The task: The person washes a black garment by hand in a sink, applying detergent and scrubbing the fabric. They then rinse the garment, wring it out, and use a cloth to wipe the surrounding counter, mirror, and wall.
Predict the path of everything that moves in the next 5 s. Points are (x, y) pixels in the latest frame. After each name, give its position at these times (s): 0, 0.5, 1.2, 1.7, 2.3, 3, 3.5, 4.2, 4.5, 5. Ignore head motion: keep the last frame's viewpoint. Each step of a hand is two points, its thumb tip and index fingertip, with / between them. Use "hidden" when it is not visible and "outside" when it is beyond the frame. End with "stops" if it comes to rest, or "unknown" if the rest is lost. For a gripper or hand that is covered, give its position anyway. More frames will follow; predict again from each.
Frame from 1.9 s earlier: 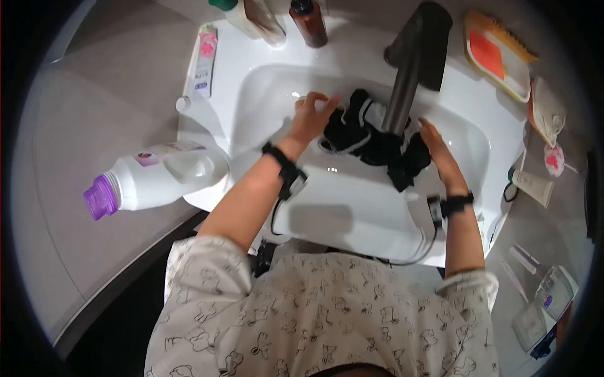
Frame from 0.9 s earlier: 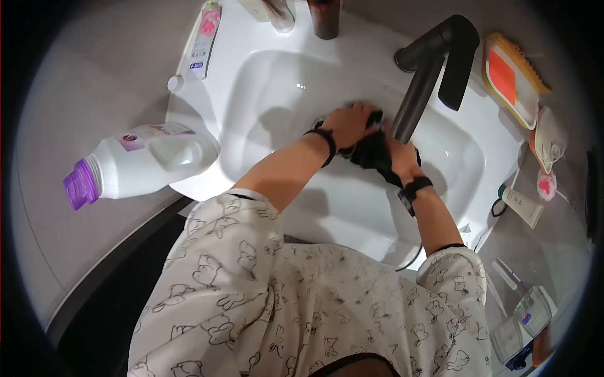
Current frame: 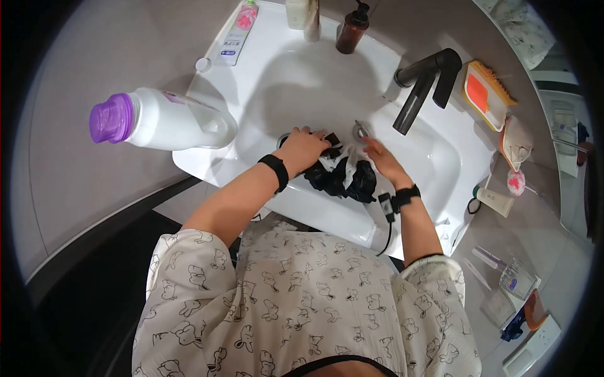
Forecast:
black garment with white lining: (336, 172) (335, 168) (349, 128) (347, 126) (347, 126) (347, 125) (346, 126) (346, 136) (366, 139) (367, 124)
left hand: (315, 160)/(326, 148) (342, 148)/(350, 136) (394, 112)/(396, 124) (399, 108)/(396, 124) (398, 106)/(396, 124) (396, 108)/(394, 119) (395, 109)/(394, 117) (325, 133)/(310, 111) (358, 134)/(356, 108) (356, 134)/(362, 110)
right hand: (365, 154)/(361, 138) (404, 130)/(408, 117) (435, 75)/(440, 50) (436, 76)/(442, 50) (437, 74)/(440, 48) (436, 73)/(439, 47) (431, 76)/(441, 48) (376, 93)/(368, 98) (380, 99)/(376, 103) (367, 135)/(362, 131)

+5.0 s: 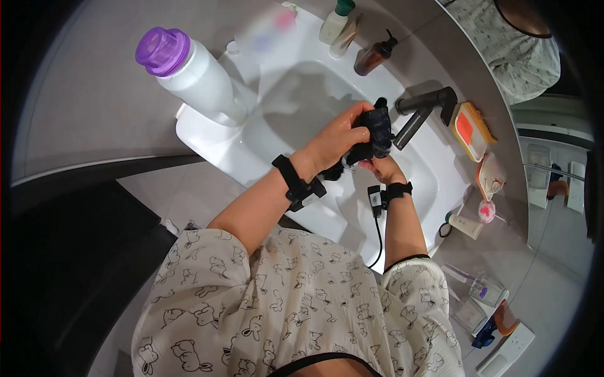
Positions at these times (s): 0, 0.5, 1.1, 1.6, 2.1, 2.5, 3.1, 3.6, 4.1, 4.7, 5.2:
black garment with white lining: (370, 137) (352, 135) (389, 160) (359, 143) (369, 154) (372, 162) (349, 144) (374, 163) (358, 126) (367, 155) (375, 169)
left hand: (371, 136)/(378, 119) (327, 144)/(323, 129) (373, 114)/(367, 102) (378, 169)/(379, 148) (365, 134)/(358, 133) (365, 138)/(362, 142) (365, 164)/(377, 169) (362, 125)/(375, 133) (386, 180)/(381, 158) (368, 146)/(374, 144) (383, 135)/(369, 124)
right hand: (364, 148)/(359, 145) (425, 167)/(428, 161) (446, 194)/(446, 188) (412, 139)/(393, 139) (390, 157)/(389, 148) (389, 169)/(386, 159) (381, 144)/(381, 137) (399, 187)/(406, 169) (378, 140)/(390, 126) (375, 142)/(384, 139) (383, 144)/(384, 139)

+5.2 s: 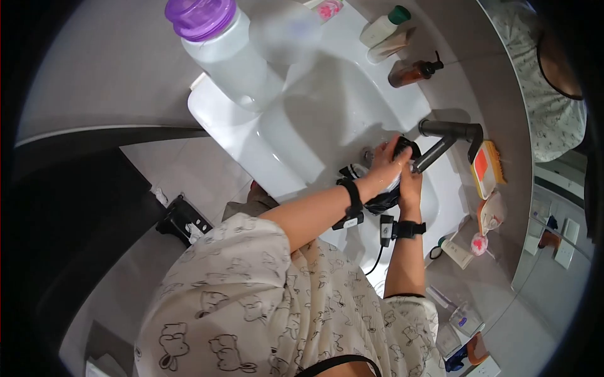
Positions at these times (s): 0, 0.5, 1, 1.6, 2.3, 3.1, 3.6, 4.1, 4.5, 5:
black garment with white lining: (387, 184) (383, 187) (383, 145) (377, 124) (356, 134) (363, 145) (367, 148) (357, 146) (369, 174) (365, 162)
left hand: (403, 153)/(391, 137) (398, 157)/(397, 157) (391, 162)/(390, 113) (365, 114)/(385, 99) (381, 140)/(389, 150) (350, 149)/(350, 147) (378, 150)/(378, 155) (362, 127)/(359, 141) (395, 168)/(385, 154) (359, 133)/(364, 143)
right hand: (401, 161)/(402, 155) (400, 155)/(401, 151) (417, 146)/(408, 137) (419, 162)/(419, 156) (386, 153)/(392, 150) (400, 166)/(410, 160) (387, 152)/(396, 151) (361, 155)/(369, 147) (397, 172)/(403, 170) (358, 162)/(363, 152)

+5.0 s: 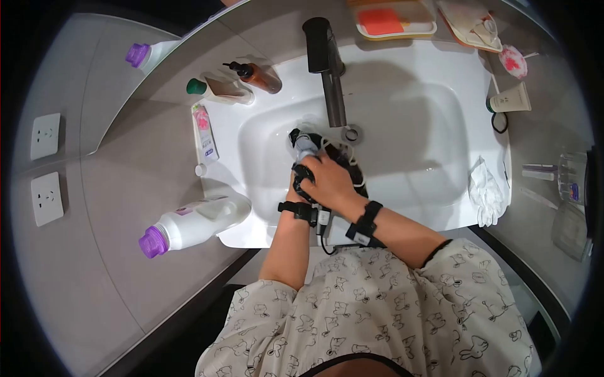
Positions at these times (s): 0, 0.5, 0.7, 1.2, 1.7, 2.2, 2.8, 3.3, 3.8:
black garment with white lining: (327, 162) (352, 154) (353, 169) (350, 161) (350, 161) (349, 150) (349, 154) (352, 153) (350, 165)
left hand: (300, 151)/(318, 145) (331, 121)/(314, 115) (351, 176)/(348, 149) (345, 153)/(335, 136) (337, 152)/(331, 134) (304, 120)/(314, 120) (334, 143)/(331, 132) (343, 146)/(340, 133) (339, 139)/(341, 141)
right hand: (308, 180)/(307, 165) (357, 121)/(357, 110) (366, 169)/(361, 154) (361, 150)/(358, 139) (359, 151)/(358, 138) (375, 106)/(371, 106) (363, 147)/(356, 138) (357, 144)/(354, 132) (348, 141)/(347, 133)

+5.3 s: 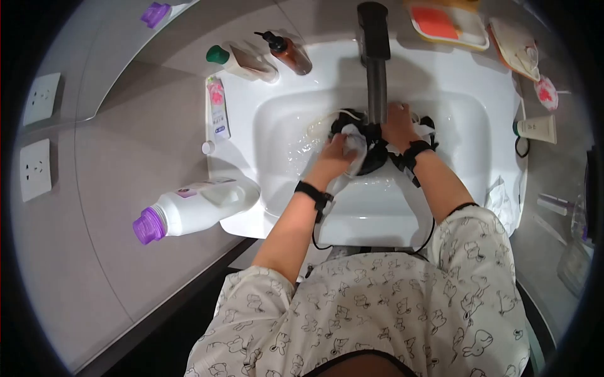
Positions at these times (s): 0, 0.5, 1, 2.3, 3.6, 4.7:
black garment with white lining: (370, 144) (362, 152) (367, 137) (384, 140) (373, 183) (354, 150)
left hand: (357, 154)/(344, 135) (340, 148)/(360, 136) (358, 145)/(364, 131) (381, 110)/(389, 117) (409, 178)/(403, 175) (362, 185)/(364, 161)
right hand: (387, 127)/(379, 114) (357, 165)/(350, 148) (383, 118)/(379, 112) (430, 127)/(422, 103) (382, 132)/(393, 145) (368, 142)/(358, 148)

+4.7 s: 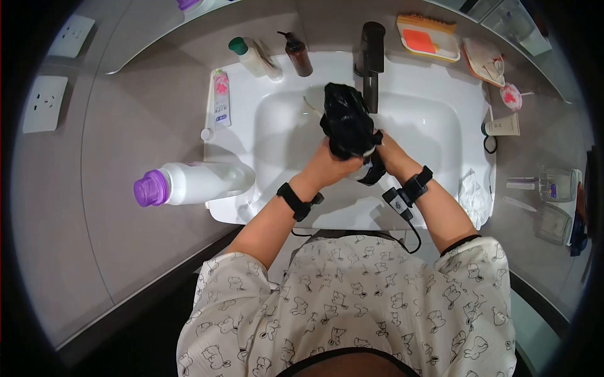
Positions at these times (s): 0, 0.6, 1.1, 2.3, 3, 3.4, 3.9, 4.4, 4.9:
black garment with white lining: (352, 132) (342, 162) (343, 160) (344, 152) (319, 154) stops
left hand: (362, 155)/(362, 138) (339, 183)/(330, 177) (343, 177)/(333, 175) (352, 148)/(345, 151) (368, 153)/(360, 130) unknown
right hand: (363, 128)/(352, 135) (351, 169)/(351, 163) (372, 145)/(363, 130) (397, 58)/(398, 26) (385, 52)/(361, 29) stops

